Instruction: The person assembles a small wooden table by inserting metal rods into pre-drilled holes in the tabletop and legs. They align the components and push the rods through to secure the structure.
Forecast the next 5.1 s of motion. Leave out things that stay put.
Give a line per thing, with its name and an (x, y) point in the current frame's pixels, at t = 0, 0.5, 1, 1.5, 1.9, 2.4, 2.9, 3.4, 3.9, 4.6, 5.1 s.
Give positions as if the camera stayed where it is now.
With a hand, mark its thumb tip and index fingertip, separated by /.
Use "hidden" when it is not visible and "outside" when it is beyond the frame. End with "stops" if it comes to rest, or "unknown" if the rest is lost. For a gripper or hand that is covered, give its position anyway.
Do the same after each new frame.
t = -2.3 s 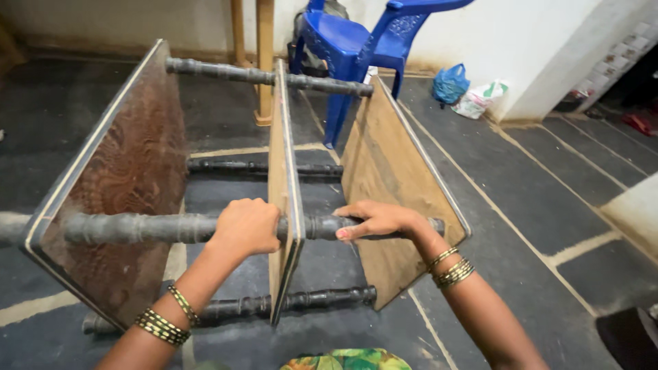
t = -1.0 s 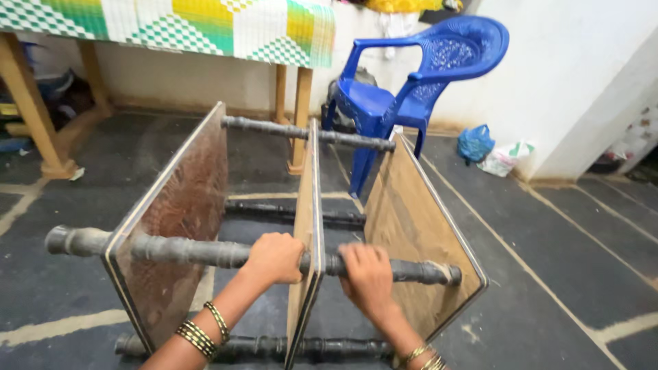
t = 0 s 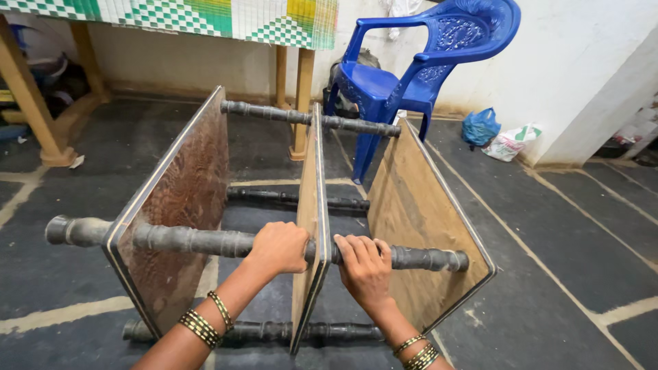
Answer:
right hand: (343, 254)/(340, 237) (347, 264)/(346, 254) (340, 252)/(337, 238) (346, 259)/(348, 249) (347, 260)/(342, 250) (345, 262)/(345, 250) (344, 261)/(344, 250) (343, 260)/(345, 249) (342, 260)/(344, 250) (349, 258)/(346, 240) (351, 261)/(352, 242)

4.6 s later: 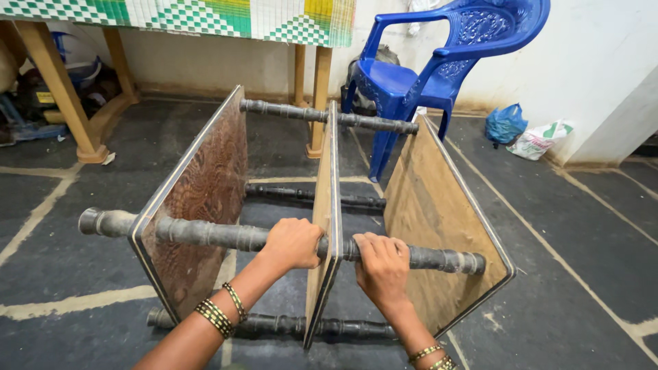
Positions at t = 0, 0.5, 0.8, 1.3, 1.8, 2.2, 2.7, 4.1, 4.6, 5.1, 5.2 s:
three-tier wooden table with dark rod legs: (324, 216) (328, 209) (328, 211) (329, 204) (328, 204) (327, 206) (326, 209) (324, 210) (304, 218) (291, 220) (293, 217)
left hand: (311, 255)/(312, 245) (314, 255)/(315, 244) (314, 255)/(311, 244) (311, 252)/(312, 239) (310, 250)/(307, 241) (311, 250)/(307, 240) (308, 250)/(305, 242) (318, 251)/(306, 237) (262, 243)/(249, 236) (234, 244)/(229, 235) (230, 240)/(231, 228)
right hand: (362, 254)/(358, 235) (364, 256)/(365, 238) (364, 256)/(365, 240) (370, 254)/(368, 231) (369, 256)/(372, 242) (370, 254)/(370, 242) (370, 257)/(372, 246) (376, 263)/(391, 239) (323, 280)/(335, 254) (307, 345)/(313, 323) (340, 369)/(346, 357)

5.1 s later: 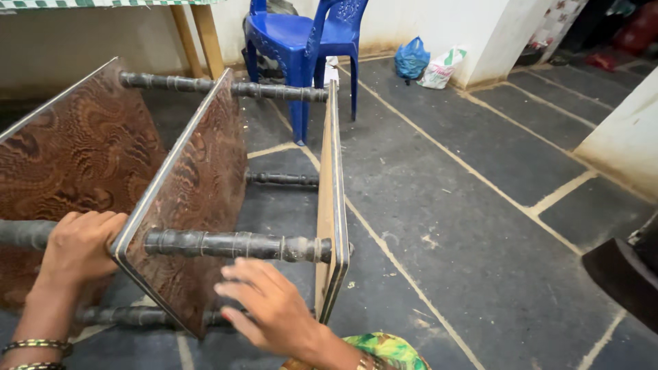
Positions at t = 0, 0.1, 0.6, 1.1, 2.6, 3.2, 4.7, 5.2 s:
left hand: (132, 239)/(122, 231) (126, 236)/(122, 223) (223, 238)/(223, 213) (328, 274)/(328, 248) (328, 272)/(321, 249) (328, 272)/(321, 248) (321, 272)/(320, 259) (323, 269)/(325, 253)
right hand: (227, 311)/(225, 288) (266, 321)/(266, 308) (356, 259)/(363, 239) (362, 258)/(359, 245) (363, 254)/(362, 235) (356, 268)/(364, 251) (359, 258)/(359, 249) (361, 260)/(357, 257)

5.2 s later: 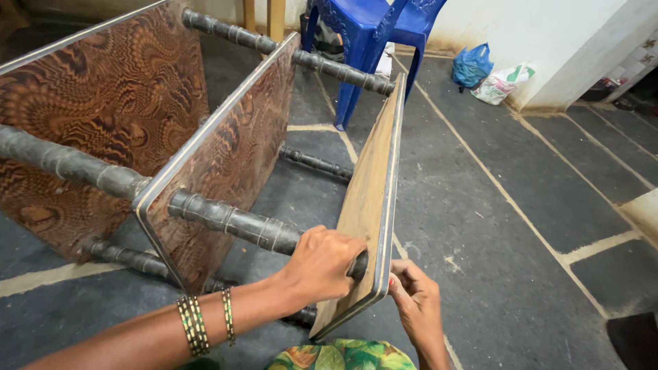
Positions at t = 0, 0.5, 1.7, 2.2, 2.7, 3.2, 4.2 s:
three-tier wooden table with dark rod legs: (234, 164) (237, 157) (235, 162) (236, 164) (235, 165) (234, 158) (244, 151)
left hand: (348, 275)/(354, 259) (349, 275)/(362, 249) (346, 278)/(359, 252) (344, 276)/(354, 252) (346, 281)/(358, 255) (347, 281)/(358, 259) (353, 265)/(385, 247)
right hand: (387, 275)/(382, 270) (381, 282)/(385, 263) (381, 286)/(385, 267) (378, 281)/(382, 263) (384, 288)/(393, 277) (391, 287)/(397, 267) (375, 289)/(379, 264)

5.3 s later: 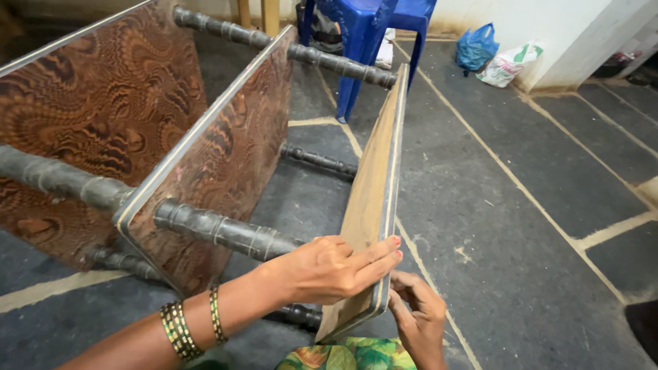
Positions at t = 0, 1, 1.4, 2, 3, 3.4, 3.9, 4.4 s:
left hand: (359, 272)/(393, 252) (332, 288)/(331, 267) (333, 280)/(331, 264) (334, 281)/(329, 265) (335, 279)/(334, 264) (337, 278)/(337, 264) (336, 280)/(336, 263) (336, 281)/(331, 263)
right hand: (387, 290)/(388, 275) (379, 281)/(368, 277) (374, 291)/(383, 271) (380, 281)/(365, 274) (380, 282)/(377, 263) (369, 269)/(380, 265) (390, 260)/(379, 269) (384, 258)/(369, 268)

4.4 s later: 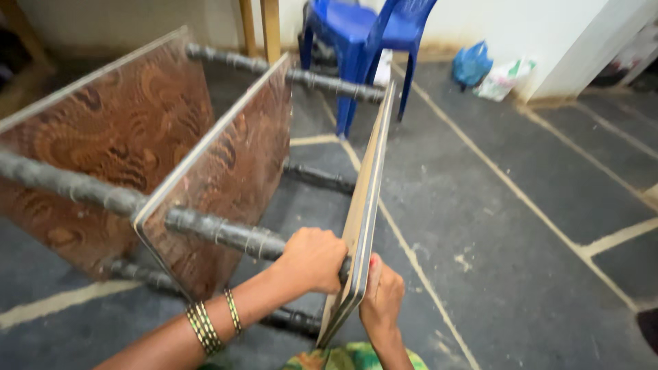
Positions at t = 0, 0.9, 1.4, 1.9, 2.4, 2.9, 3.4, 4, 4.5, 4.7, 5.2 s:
left hand: (332, 280)/(327, 264) (331, 281)/(328, 265) (331, 280)/(329, 266) (333, 279)/(330, 265) (333, 282)/(329, 265) (332, 274)/(327, 261) (331, 272)/(326, 259) (332, 275)/(327, 259) (341, 273)/(340, 256) (330, 280)/(326, 247) (146, 211)/(142, 180)
right hand: (375, 257)/(364, 270) (381, 260)/(359, 259) (370, 281)/(372, 264) (369, 280)/(366, 261) (373, 278)/(363, 275) (366, 275)/(370, 259) (370, 265)/(365, 262) (375, 266)/(367, 264) (320, 295)/(379, 256) (331, 282)/(378, 250) (343, 279)/(380, 252)

